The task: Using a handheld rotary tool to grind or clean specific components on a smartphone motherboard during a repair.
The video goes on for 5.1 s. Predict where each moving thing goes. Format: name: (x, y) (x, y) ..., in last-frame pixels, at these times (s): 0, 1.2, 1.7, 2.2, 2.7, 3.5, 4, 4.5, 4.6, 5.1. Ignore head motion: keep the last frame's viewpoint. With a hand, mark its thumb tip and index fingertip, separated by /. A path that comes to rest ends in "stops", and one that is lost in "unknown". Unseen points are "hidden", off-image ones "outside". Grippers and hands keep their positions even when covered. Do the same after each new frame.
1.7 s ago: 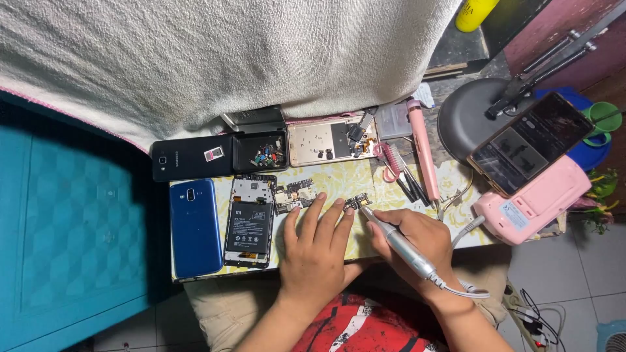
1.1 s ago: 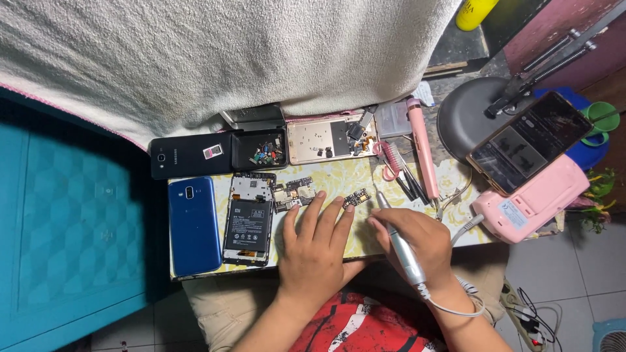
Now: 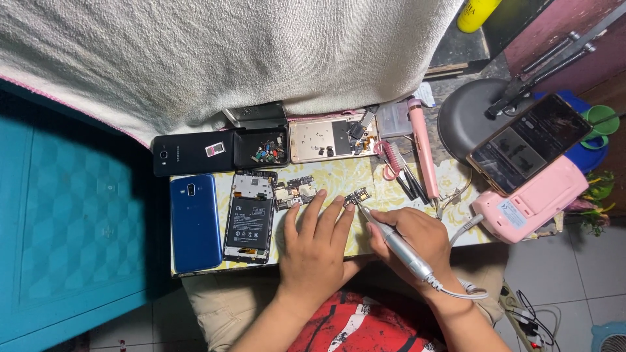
left hand: (356, 252)/(351, 208) (369, 251)/(351, 208) (364, 255)/(352, 208) (374, 248)/(352, 208) (372, 249)/(350, 207) (358, 250)/(352, 207) (378, 246)/(354, 207) stops

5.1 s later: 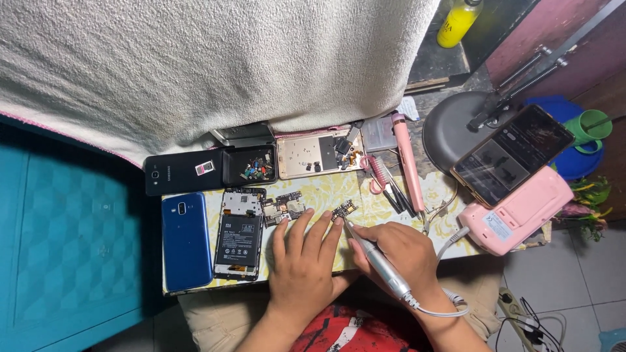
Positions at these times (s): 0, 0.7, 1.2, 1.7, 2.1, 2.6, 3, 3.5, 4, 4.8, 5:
silver rotary tool handpiece: (382, 263) (380, 262) (381, 262) (381, 263) (388, 259) (390, 255) (395, 255) (391, 256) stops
left hand: (365, 261)/(339, 223) (354, 259)/(340, 221) (359, 258)/(339, 221) (360, 259)/(338, 222) (354, 267)/(341, 222) (372, 284)/(347, 235) (353, 269)/(352, 226) (347, 277)/(345, 226) stops
right hand: (352, 239)/(359, 234) (351, 238)/(358, 231) (350, 239)/(357, 231) (350, 239)/(356, 232) (362, 236)/(369, 228) (368, 233)/(377, 222) (375, 237)/(379, 222) (368, 242)/(373, 230) (363, 239)/(370, 228) stops

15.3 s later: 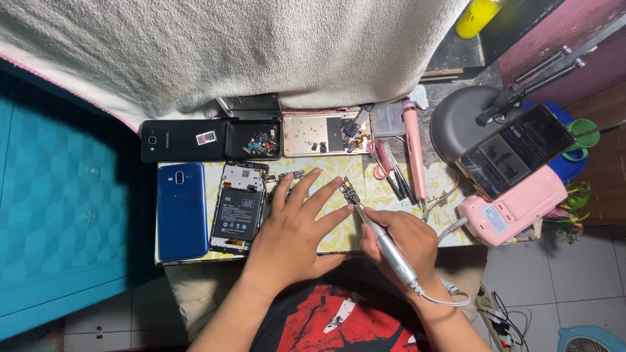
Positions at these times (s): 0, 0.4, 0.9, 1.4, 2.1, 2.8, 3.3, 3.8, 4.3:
silver rotary tool handpiece: (390, 247) (390, 247) (391, 247) (392, 247) (391, 248) (394, 248) (397, 252) (402, 250) (401, 255)
left hand: (345, 255)/(350, 210) (344, 256)/(351, 211) (345, 257)/(351, 210) (345, 256)/(351, 210) (346, 257)/(351, 210) (348, 257)/(351, 208) (349, 257)/(351, 208) (349, 257)/(352, 206) (356, 253)/(346, 192)
right hand: (365, 224)/(368, 215) (367, 224)/(369, 213) (366, 225)/(369, 213) (366, 224)/(368, 212) (368, 225)/(370, 214) (367, 227)/(371, 215) (374, 228)/(374, 221) (381, 228)/(382, 219) (380, 233)/(375, 221)

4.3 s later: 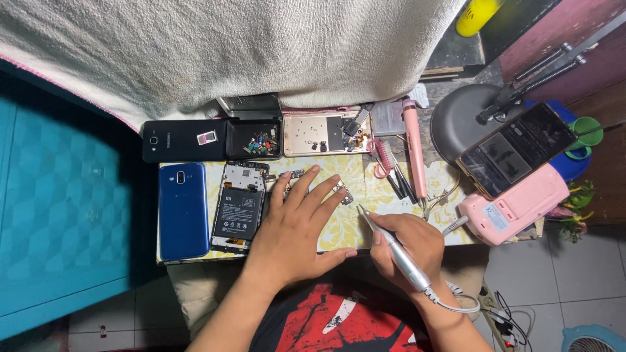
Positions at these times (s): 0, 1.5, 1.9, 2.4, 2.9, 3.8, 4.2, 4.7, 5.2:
silver rotary tool handpiece: (400, 254) (390, 247) (388, 246) (387, 248) (388, 250) (388, 249) (386, 248) (406, 220) (400, 208)
right hand: (379, 233)/(374, 221) (362, 224)/(370, 219) (359, 223)/(366, 217) (359, 223)/(365, 217) (359, 223)/(366, 219) (358, 223)/(365, 219) (354, 224)/(361, 217) (366, 208)/(366, 204) (365, 194)/(369, 210)

